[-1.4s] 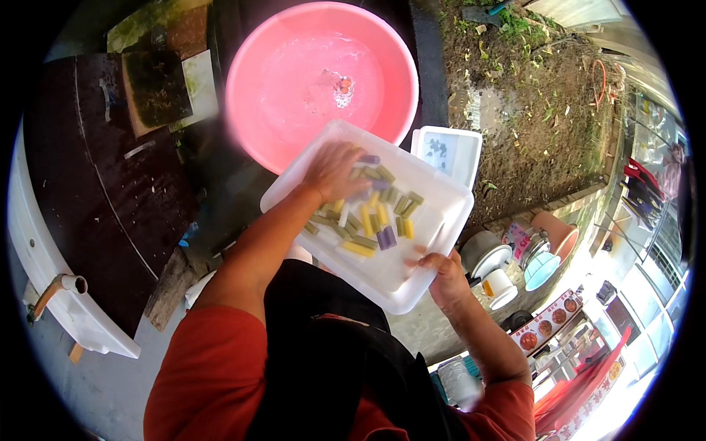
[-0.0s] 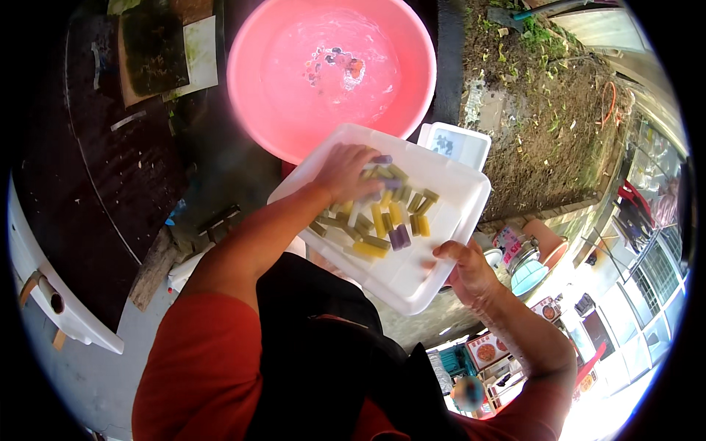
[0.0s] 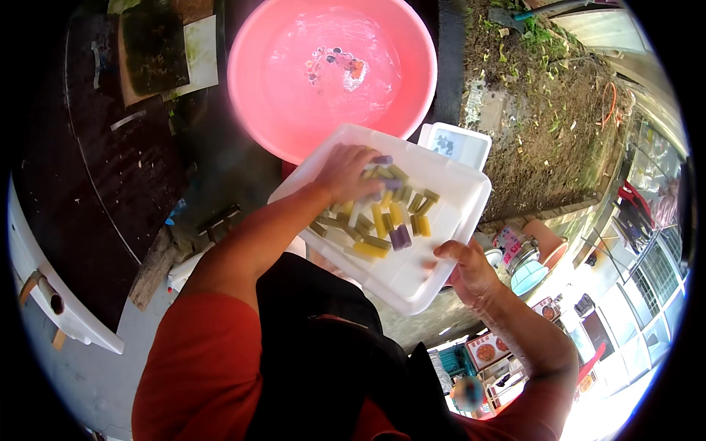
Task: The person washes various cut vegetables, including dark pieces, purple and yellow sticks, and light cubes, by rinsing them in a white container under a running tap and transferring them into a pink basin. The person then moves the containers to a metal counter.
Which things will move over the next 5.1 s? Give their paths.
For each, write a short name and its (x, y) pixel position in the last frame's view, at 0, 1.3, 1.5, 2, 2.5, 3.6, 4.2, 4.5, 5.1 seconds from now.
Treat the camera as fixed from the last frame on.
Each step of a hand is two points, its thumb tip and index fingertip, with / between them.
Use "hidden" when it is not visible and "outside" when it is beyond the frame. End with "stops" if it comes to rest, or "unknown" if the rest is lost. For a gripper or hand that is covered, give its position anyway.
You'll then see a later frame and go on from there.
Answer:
white tub of purple and yellow sticks: (382, 217) (385, 213) (384, 211) (380, 210) (347, 175) (217, 137) (281, 151) (313, 157) (308, 164)
left hand: (379, 186)/(379, 157) (387, 184)/(382, 156) (387, 182)/(382, 155) (386, 179)/(382, 151) (340, 155)/(347, 120) unknown
right hand: (442, 252)/(434, 228) (444, 242)/(435, 220) (445, 237)/(433, 216) (443, 236)/(432, 217) (413, 249)/(409, 207) (271, 259)/(297, 198) (304, 275)/(351, 218) (318, 268)/(365, 222) (311, 271)/(354, 223)

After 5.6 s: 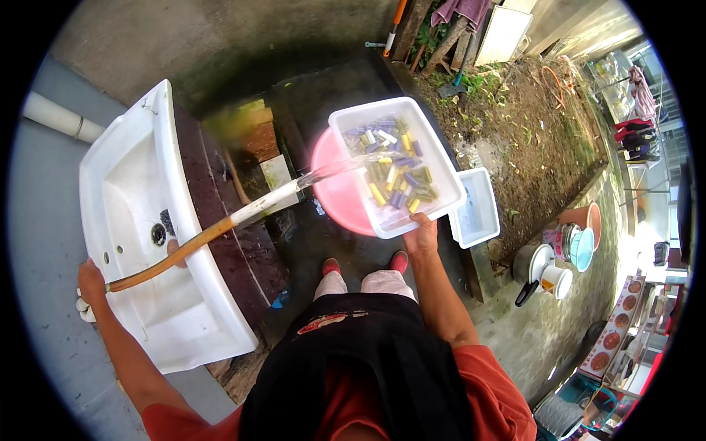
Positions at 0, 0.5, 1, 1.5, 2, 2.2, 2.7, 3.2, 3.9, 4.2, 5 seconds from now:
white tub of purple and yellow sticks: (396, 166) (393, 164) (392, 162) (398, 170) (515, 273) (534, 314) (562, 354) (580, 355) (614, 342) (620, 335) (628, 333)
left hand: (88, 257)/(89, 268) (89, 256)/(90, 267) (91, 264)/(87, 258) (95, 280)/(87, 265) (488, 312)/(476, 285) (520, 340)/(523, 322) (566, 350)/(566, 346) (590, 344)/(588, 344) (622, 333)/(620, 331) (626, 326)/(625, 326) (634, 322)/(633, 323)
right hand: (413, 217)/(424, 194) (409, 215)/(421, 193) (405, 213)/(420, 192) (423, 234)/(428, 209) (512, 329)/(519, 310) (523, 357)/(528, 345) (561, 388)/(557, 382) (579, 373)/(575, 370) (611, 355)/(611, 354) (618, 347)/(618, 346) (628, 350)/(626, 353)

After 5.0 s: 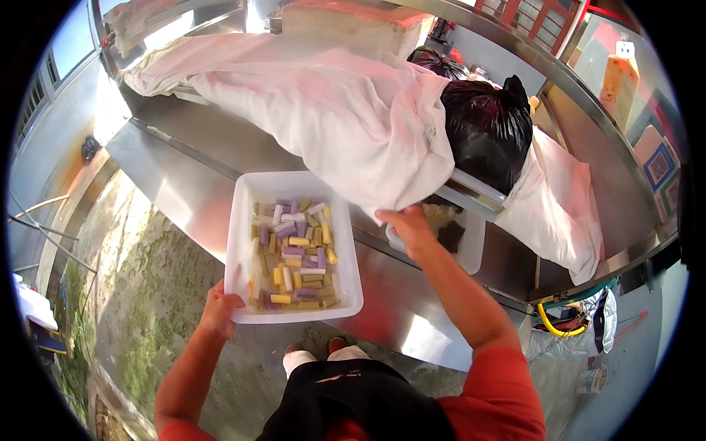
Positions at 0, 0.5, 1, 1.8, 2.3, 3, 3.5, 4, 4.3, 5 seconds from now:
white tub of purple and yellow sticks: (292, 248) (335, 209) (350, 199) (330, 171) hidden hidden hidden hidden hidden hidden
large white cloth: (320, 110) (345, 92) (345, 92) (345, 92) hidden hidden hidden hidden hidden hidden
left hand: (239, 305)/(241, 270) (275, 220)/(290, 200) (300, 185)/(311, 177) (266, 178)/(265, 180) (349, 363)/(341, 365) outside outside unknown
right hand: (380, 207)/(385, 191) (451, 206)/(448, 200) (442, 257)/(438, 265) (425, 310)/(426, 304) outside outside unknown

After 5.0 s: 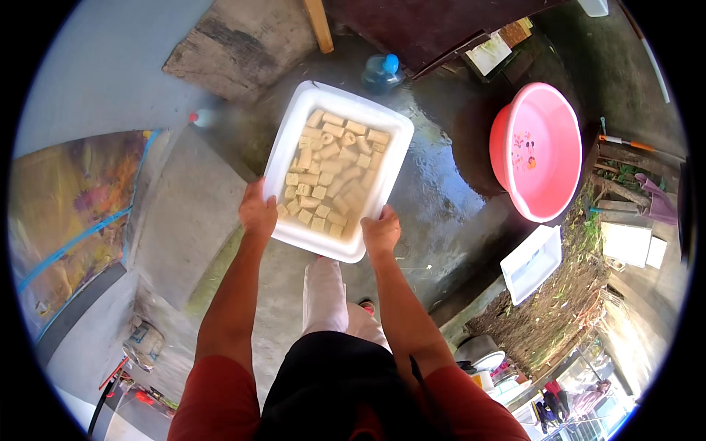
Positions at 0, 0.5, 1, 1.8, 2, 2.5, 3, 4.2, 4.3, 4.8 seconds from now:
white tub for pale cubes: (336, 171) (439, 202) (530, 258) (571, 291) (573, 297) (574, 302) (579, 300) (558, 290) (559, 291) (566, 291)
left hand: (268, 195)/(262, 178) (344, 233)/(352, 203) (504, 266)/(507, 254) (561, 286)/(560, 278) (564, 293)/(566, 283) (575, 297)/(575, 287) (581, 300)/(580, 289) (566, 288)/(557, 274) (565, 289)/(556, 275) (572, 296)/(566, 283)
right hand: (370, 220)/(376, 216) (437, 258)/(442, 247) (506, 290)/(508, 286) (556, 278)/(560, 281) (561, 277)/(559, 279) (558, 274)/(552, 272) (562, 268)/(554, 265) (548, 295)/(541, 294) (549, 296)/(542, 295) (557, 302)/(549, 302)

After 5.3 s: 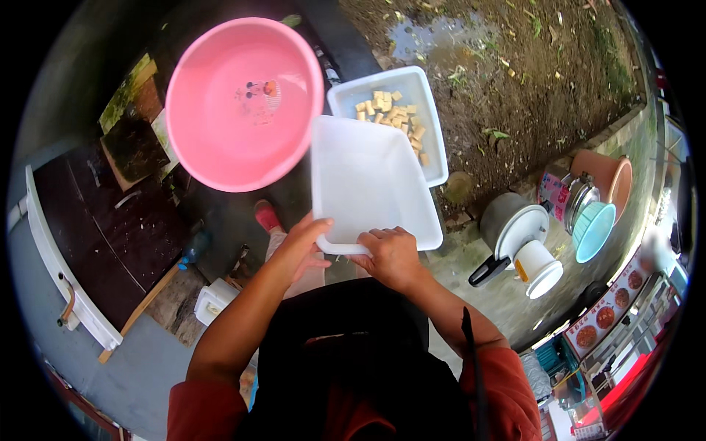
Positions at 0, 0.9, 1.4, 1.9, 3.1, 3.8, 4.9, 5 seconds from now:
white tub for pale cubes: (370, 185) (117, 182) (95, 183) (112, 195) (122, 194) (139, 183) (132, 144) (138, 133)
round brown scrubber: hidden (80, 287) (80, 287) (89, 296) (128, 214) hidden hidden hidden
left hand: (331, 223)/(329, 212) (64, 322)/(59, 321) (85, 308)/(86, 305) (100, 289)/(97, 282) (151, 203)/(155, 197) (123, 172)/(115, 156) (128, 191)/(125, 176) (142, 196)/(136, 181)
right hand: (357, 259)/(367, 248) (141, 231)/(146, 195) (112, 243)/(119, 206) (128, 251)/(135, 214) (151, 228)/(156, 194) (173, 216)/(176, 182) (160, 158)/(165, 124) (166, 150)/(173, 119)

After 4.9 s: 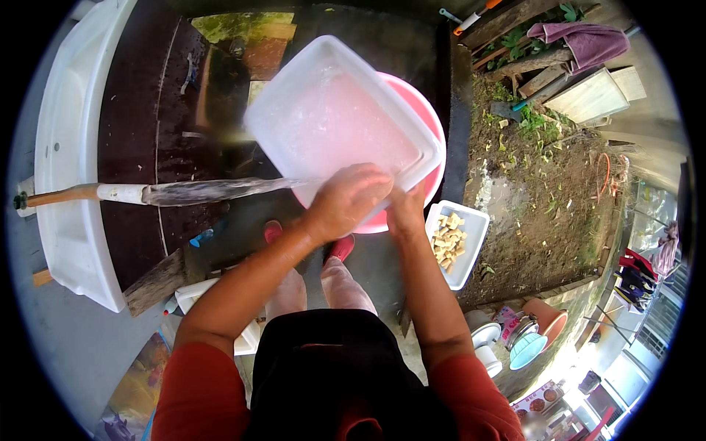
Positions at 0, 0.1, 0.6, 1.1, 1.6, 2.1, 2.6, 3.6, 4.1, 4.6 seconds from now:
white tub for pale cubes: (342, 127) (354, 125) (373, 148) (335, 176) (319, 167) (354, 159) (351, 174) (368, 177) (382, 153) (426, 157)
round brown scrubber: hidden hidden (315, 152) (294, 140) (367, 171) (334, 179) (318, 155) (332, 172) (61, 224) (58, 183)
left hand: (377, 196)/(385, 182) (382, 212)/(391, 197) (319, 158)/(326, 148) (305, 152)/(306, 145) (373, 177)/(375, 173) (336, 190)/(329, 192) (333, 167)/(328, 167) (346, 193)/(352, 187) (72, 229)/(61, 212) (185, 275)/(179, 255)
right hand: (384, 181)/(398, 157) (390, 180)/(401, 157) (420, 207)/(432, 173) (396, 227)/(404, 192) (373, 218)/(373, 195) (403, 221)/(413, 190) (395, 233)/(400, 205) (403, 238)/(404, 212) (401, 190)/(454, 178) (436, 216)/(500, 206)

